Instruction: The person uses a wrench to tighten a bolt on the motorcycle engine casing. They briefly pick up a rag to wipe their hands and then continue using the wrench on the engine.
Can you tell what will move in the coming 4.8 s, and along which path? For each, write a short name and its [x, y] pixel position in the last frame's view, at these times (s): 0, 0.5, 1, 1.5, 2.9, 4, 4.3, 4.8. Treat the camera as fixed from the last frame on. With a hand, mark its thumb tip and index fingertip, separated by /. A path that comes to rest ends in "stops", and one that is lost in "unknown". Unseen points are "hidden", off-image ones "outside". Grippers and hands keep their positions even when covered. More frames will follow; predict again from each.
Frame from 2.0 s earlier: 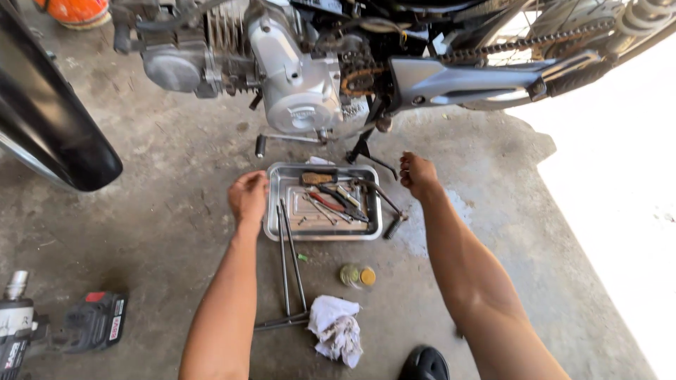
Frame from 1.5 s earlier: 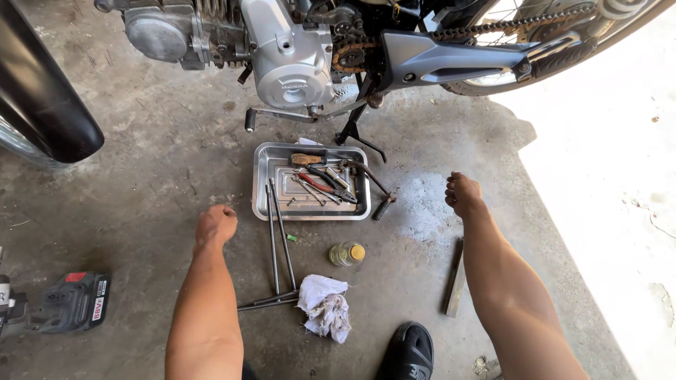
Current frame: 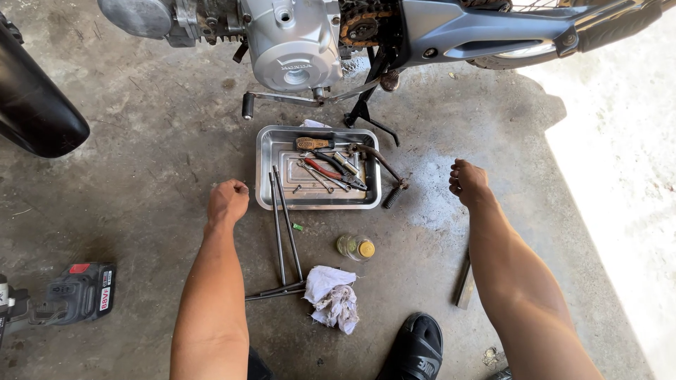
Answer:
small metal bolt: [297, 188] [297, 188] [297, 188] hidden [350, 143] [337, 132] [321, 129] hidden
left hand: [242, 190]/[247, 192] [262, 176]/[266, 177] [250, 177]/[254, 178] [222, 197]/[227, 196] [310, 142]/[314, 142] [335, 128]/[334, 123] [311, 117]/[317, 116] [318, 110]/[319, 113]
right hand: [457, 161]/[452, 168] [450, 161]/[445, 168] [324, 179]/[317, 175] [307, 194]/[304, 194] [355, 142]/[342, 136] [339, 127]/[339, 124] [348, 107]/[342, 111] [338, 86]/[336, 91]

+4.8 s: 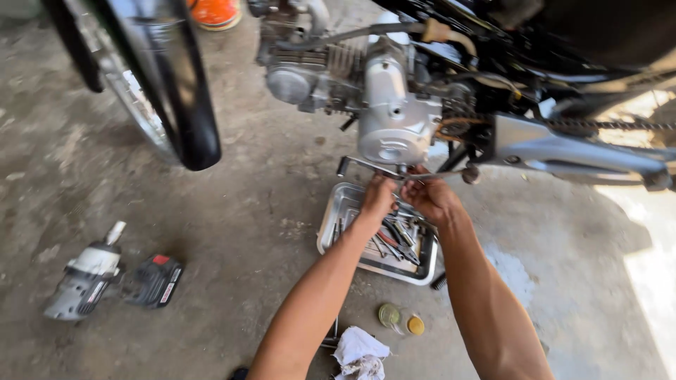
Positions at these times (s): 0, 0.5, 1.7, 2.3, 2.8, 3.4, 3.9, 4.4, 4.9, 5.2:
left hand: [394, 183]/[394, 185] [409, 179]/[400, 176] [408, 179]/[393, 170] stops

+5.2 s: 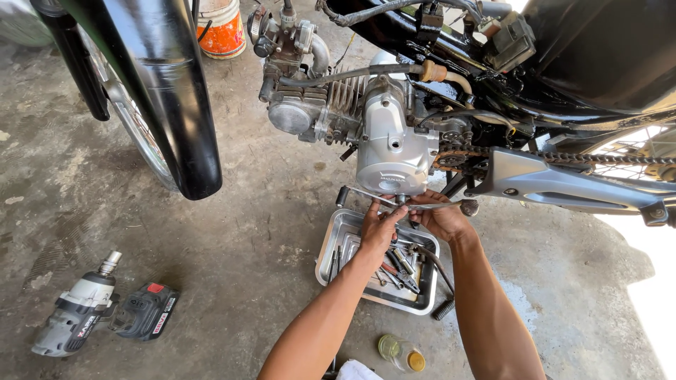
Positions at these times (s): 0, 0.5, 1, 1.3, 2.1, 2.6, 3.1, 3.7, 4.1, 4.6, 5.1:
left hand: [405, 208]/[393, 196] [405, 209]/[393, 195] [402, 210]/[393, 196] [400, 214]/[393, 198] [391, 221]/[390, 208] [332, 241]/[341, 242] [339, 244]/[339, 246] [346, 257]/[336, 251] [342, 255]/[339, 251] [338, 256]/[327, 252] [328, 254]/[327, 252]
right hand: [412, 199]/[412, 197] [412, 197]/[413, 193] [411, 193]/[409, 206] [412, 195]/[411, 204] [412, 194]/[411, 204] [413, 196]/[415, 206] [414, 195]/[411, 203] [445, 220]/[438, 226] [489, 247]/[483, 254] [564, 310]/[558, 316] [439, 275]/[443, 276]

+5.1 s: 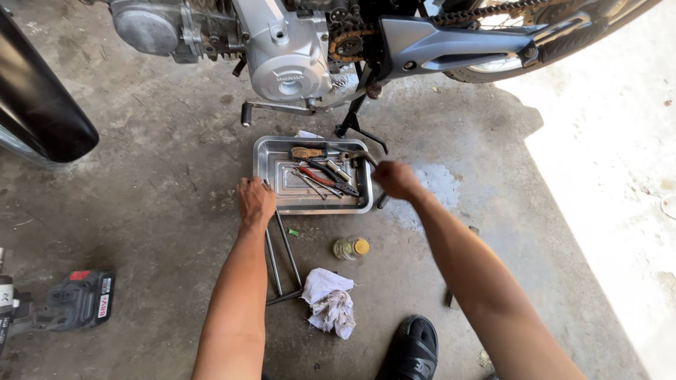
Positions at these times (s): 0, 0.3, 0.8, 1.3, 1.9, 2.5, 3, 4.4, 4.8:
silver combination wrench: [309, 185] [309, 185] [310, 186] [365, 136] hidden hidden [330, 119] [331, 122] [326, 128]
left hand: [263, 186]/[262, 185] [249, 186]/[250, 172] [259, 185]/[265, 175] [303, 212]/[303, 211] [303, 207]/[302, 208] [277, 138]/[282, 133] [257, 108]/[260, 103] [271, 121]/[251, 102] [264, 122]/[244, 103]
right hand: [372, 173]/[377, 174] [321, 199]/[317, 196] [317, 201]/[326, 196] [373, 125]/[376, 137] [331, 100]/[324, 98] [327, 103]/[322, 102] [322, 102]/[319, 98] [324, 104]/[317, 101] [321, 106]/[314, 96]

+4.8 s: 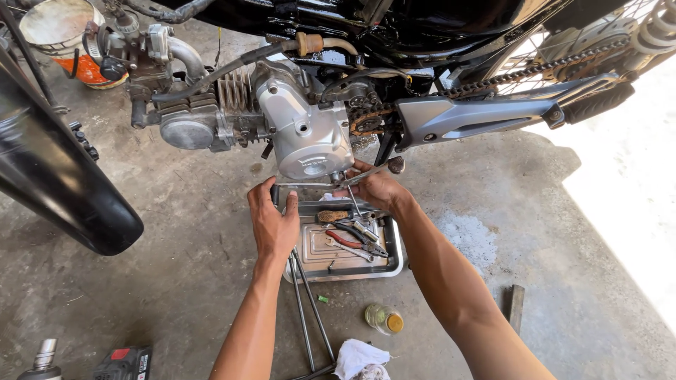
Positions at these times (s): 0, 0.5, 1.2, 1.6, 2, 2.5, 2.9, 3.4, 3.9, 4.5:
silver combination wrench: [353, 199] [366, 196] [349, 191] [352, 202] [362, 184] hidden hidden hidden hidden hidden
left hand: [293, 197]/[274, 180] [293, 198]/[273, 179] [286, 195]/[266, 182] [259, 180]/[263, 190] [247, 180]/[267, 190] [284, 202]/[286, 211] [285, 215]/[286, 226] [279, 209]/[284, 222] [259, 183]/[276, 194] [272, 230]/[269, 236]
right hand: [346, 172]/[339, 163] [354, 176]/[353, 175] [341, 181]/[339, 183] [345, 189]/[344, 199] [355, 192]/[359, 184] [343, 186]/[342, 166] [345, 174]/[342, 166] [351, 181]/[348, 198] [338, 187]/[340, 192] [343, 175]/[337, 171]

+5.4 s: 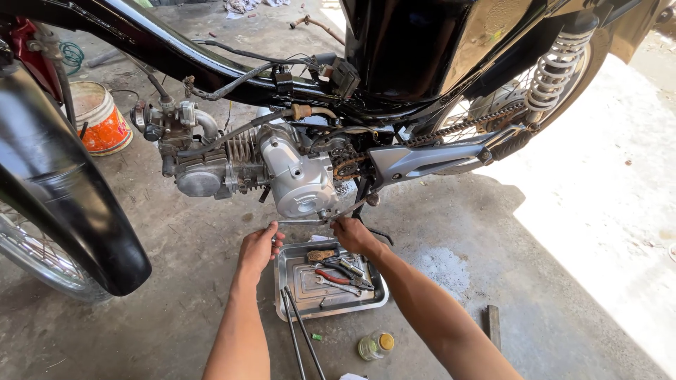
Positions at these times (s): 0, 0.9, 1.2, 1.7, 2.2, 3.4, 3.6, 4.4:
right hand: [333, 225]/[333, 232] [328, 227]/[330, 239] [341, 219]/[343, 226] [325, 221]/[323, 216] [327, 221]/[320, 203] [323, 223]/[323, 217] [326, 219]/[322, 209] [340, 229]/[341, 227]

